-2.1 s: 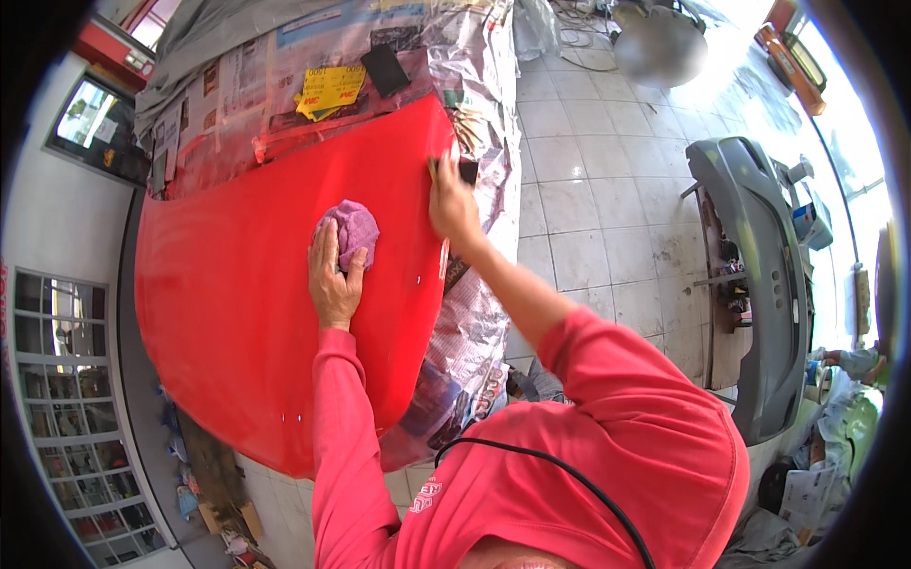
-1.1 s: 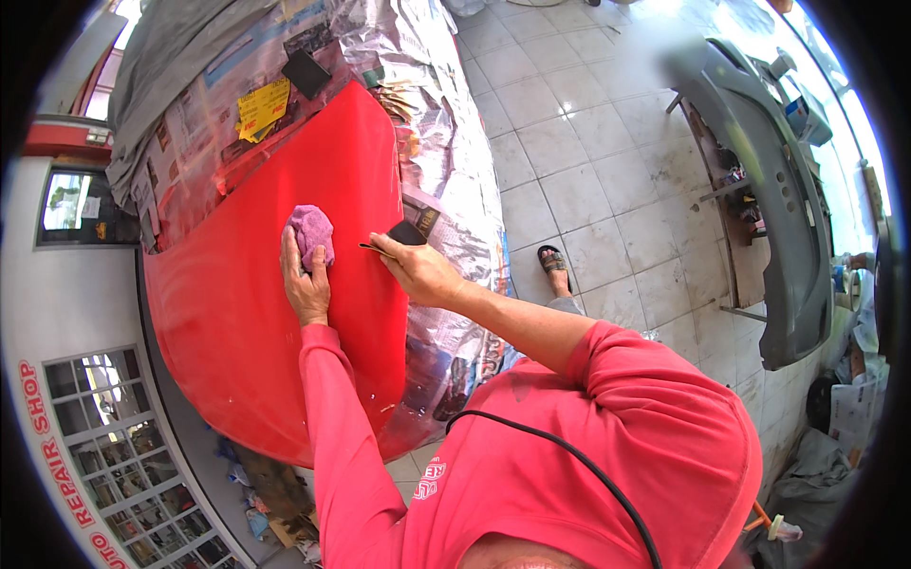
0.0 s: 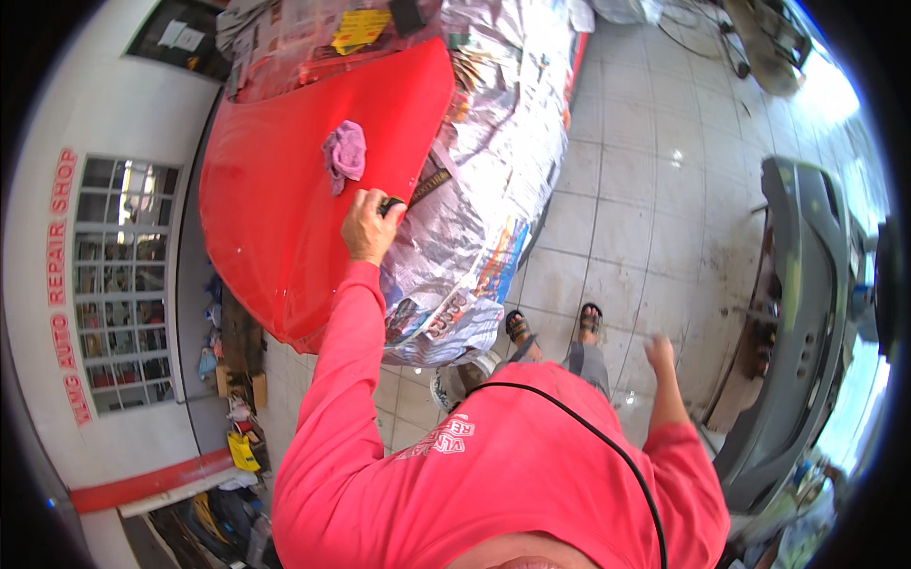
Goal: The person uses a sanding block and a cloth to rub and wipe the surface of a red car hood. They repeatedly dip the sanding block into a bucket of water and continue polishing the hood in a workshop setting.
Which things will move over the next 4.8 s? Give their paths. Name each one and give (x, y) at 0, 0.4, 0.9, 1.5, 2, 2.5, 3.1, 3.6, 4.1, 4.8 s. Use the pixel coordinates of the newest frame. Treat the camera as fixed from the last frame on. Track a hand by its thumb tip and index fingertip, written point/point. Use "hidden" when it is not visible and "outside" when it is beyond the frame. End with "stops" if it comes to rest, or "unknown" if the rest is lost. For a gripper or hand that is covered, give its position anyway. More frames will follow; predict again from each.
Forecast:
dark sanding block with sandpaper: (390, 206) (394, 198) (404, 170) (406, 130) (412, 102) (419, 106) (374, 169) (358, 195) (402, 116) (384, 106)
left hand: (404, 206)/(384, 203) (411, 200)/(398, 196) (418, 170)/(405, 166) (423, 135)/(411, 128) (428, 109)/(414, 101) (432, 114)/(418, 100) (364, 160)/(369, 149) (381, 222)/(392, 193) (399, 120)/(414, 94) (439, 141)/(415, 100)
right hand: (641, 342)/(650, 335) (668, 405)/(670, 402) (661, 361)/(666, 356) (632, 367)/(640, 360) (634, 374)/(644, 368) (632, 367)/(641, 358) (651, 354)/(658, 348) (648, 348)/(653, 348) (644, 301)/(650, 302) (634, 341)/(637, 342)

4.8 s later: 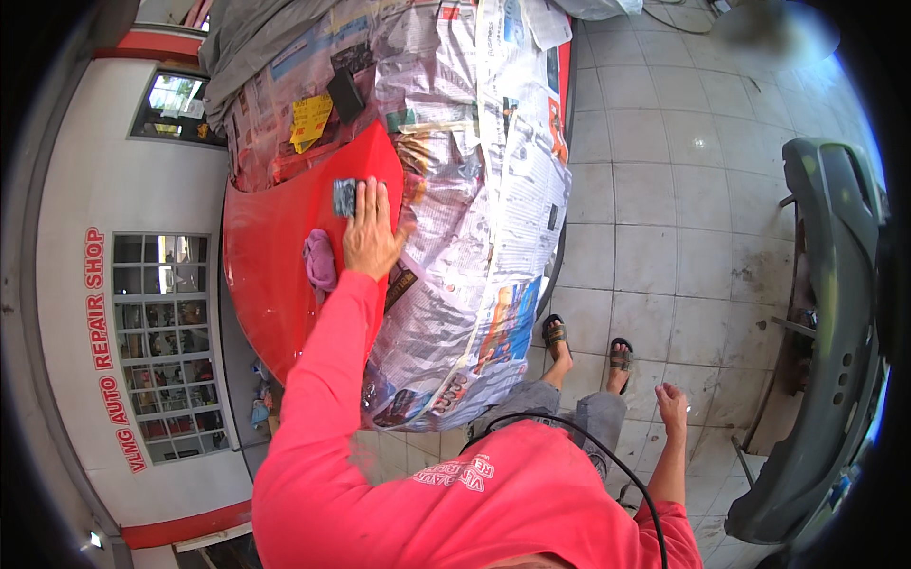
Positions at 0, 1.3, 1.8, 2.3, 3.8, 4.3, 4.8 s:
pink cloth: (319, 260) (319, 260) (319, 260) (319, 260) (333, 249) stops
dark sanding block with sandpaper: (347, 198) (354, 205) (333, 223) (351, 414) (334, 420) (330, 422) (331, 406)
left hand: (412, 222)/(378, 182) (421, 243)/(383, 201) (400, 209)/(348, 191) (367, 378)/(343, 391) (313, 389)/(323, 405) (309, 391)/(321, 406) (317, 372)/(322, 391)
right hand: (657, 385)/(663, 383) (669, 333)/(673, 323) (671, 304)/(674, 285) (347, 257)/(292, 210) (349, 247)/(332, 231) (350, 244)/(333, 229) (352, 242)/(336, 225)

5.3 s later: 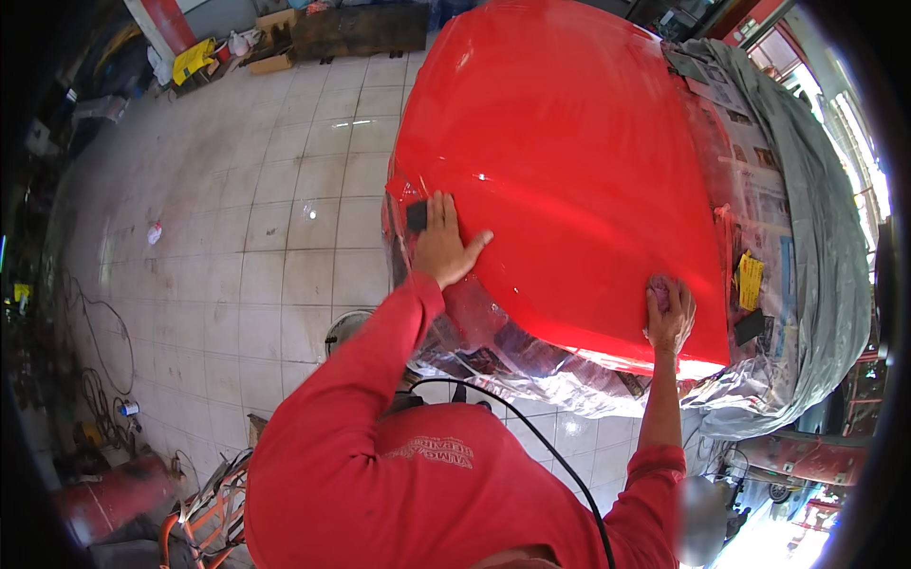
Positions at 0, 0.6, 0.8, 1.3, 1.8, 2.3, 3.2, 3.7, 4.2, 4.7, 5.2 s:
pink cloth: (660, 293) (656, 283) (659, 290) (657, 287) (665, 290) (652, 290) (572, 281) (571, 268) (574, 287) (458, 219) (272, 392)
dark sanding block with sandpaper: (417, 216) (425, 224) (427, 227) (430, 187) (370, 288) (288, 380) (471, 181) (473, 163) (463, 164) (463, 175) (468, 179)
right hand: (650, 292)/(666, 276) (646, 286)/(664, 271) (647, 292)/(664, 277) (645, 289)/(661, 274) (655, 285)/(669, 270) (641, 277)/(658, 272) (566, 281)/(588, 282) (565, 270)/(585, 271) (569, 284)/(586, 290) (458, 215)/(470, 232) (283, 383)/(286, 388)

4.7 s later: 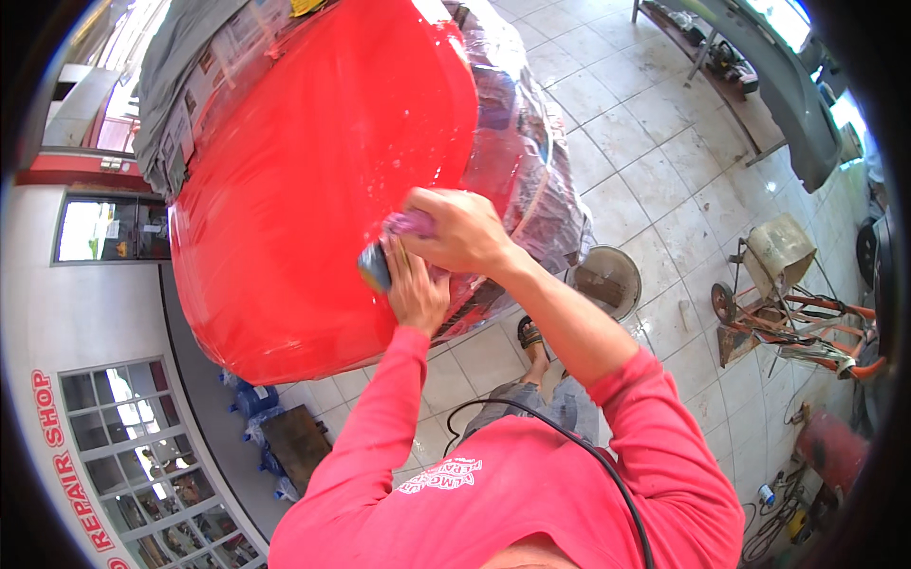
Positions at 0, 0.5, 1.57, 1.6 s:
pink cloth: (410, 225) (691, 344) (618, 333) (619, 332)
dark sanding block with sandpaper: (376, 266) (375, 256) (366, 266) (367, 286)
left hand: (450, 250)/(408, 219) (456, 225)/(398, 200) (408, 267)/(396, 235) (421, 283)/(398, 249)
right hand: (408, 230)/(418, 211) (677, 338)/(680, 333) (607, 326)/(608, 323) (610, 328)/(610, 323)

